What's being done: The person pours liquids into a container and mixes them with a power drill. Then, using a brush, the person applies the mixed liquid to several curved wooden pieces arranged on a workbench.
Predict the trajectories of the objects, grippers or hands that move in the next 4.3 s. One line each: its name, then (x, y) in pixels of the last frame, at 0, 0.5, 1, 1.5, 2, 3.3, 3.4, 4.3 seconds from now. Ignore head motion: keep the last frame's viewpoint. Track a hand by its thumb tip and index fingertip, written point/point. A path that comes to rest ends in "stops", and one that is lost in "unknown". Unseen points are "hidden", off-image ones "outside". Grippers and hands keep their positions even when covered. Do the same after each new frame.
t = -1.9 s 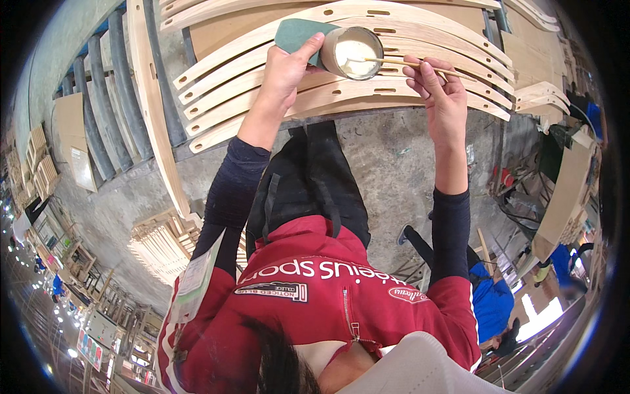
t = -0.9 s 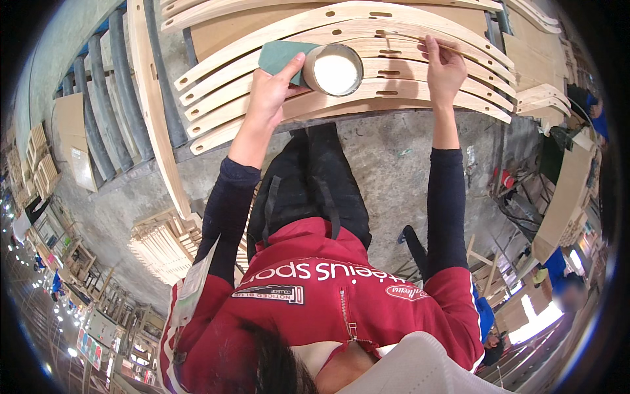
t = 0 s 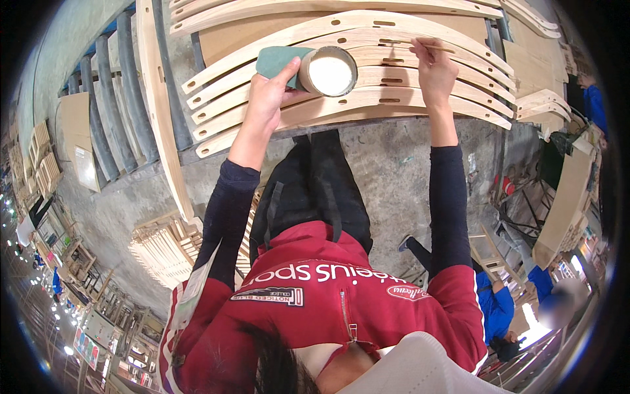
round glue cup: (329, 72) (341, 57) (348, 57) (338, 68) (334, 75) (319, 49) (322, 40) (350, 4)
green sandpaper sheet: (279, 62) (286, 42) (293, 44) (285, 57) (282, 65) (267, 47) (270, 36) outside
thin wooden brush: (418, 44) (416, 73) (399, 63) (425, 33) (418, 28) (425, 31) (441, 28) (410, 6)
left hand: (298, 59)/(298, 56) (309, 40)/(307, 39) (317, 42)/(315, 41) (307, 53)/(306, 52) (304, 62)/(302, 59) (285, 39)/(285, 40) (289, 30)/(288, 30) outside
right hand: (415, 43)/(418, 42) (406, 71)/(407, 68) (419, 60)/(413, 61) (428, 30)/(427, 30) (414, 25)/(417, 27) (426, 30)/(426, 27) (441, 25)/(439, 23) (426, 4)/(420, 3)

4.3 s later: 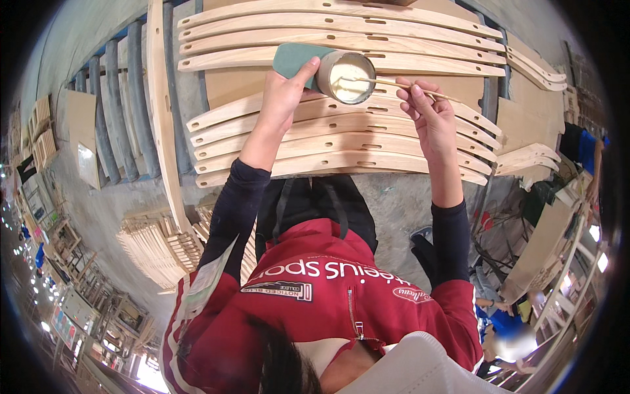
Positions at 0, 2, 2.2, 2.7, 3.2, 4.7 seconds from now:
round glue cup: (346, 77) (310, 78) (308, 76) (312, 65) (330, 53) (313, 63)
green sandpaper sheet: (295, 59) (265, 62) (263, 60) (268, 50) (281, 33) (269, 50)
thin wooden brush: (404, 86) (396, 52) (399, 50) (413, 54) (393, 72) (412, 31)
left hand: (317, 59)/(315, 55) (282, 61)/(283, 59) (280, 59)/(282, 58) (286, 48)/(287, 47) (302, 34)/(304, 33) (286, 47)/(288, 47)
right hand: (419, 87)/(414, 83) (384, 49)/(394, 49) (394, 47)/(399, 49) (416, 54)/(417, 52) (385, 68)/(385, 69) (404, 27)/(413, 30)

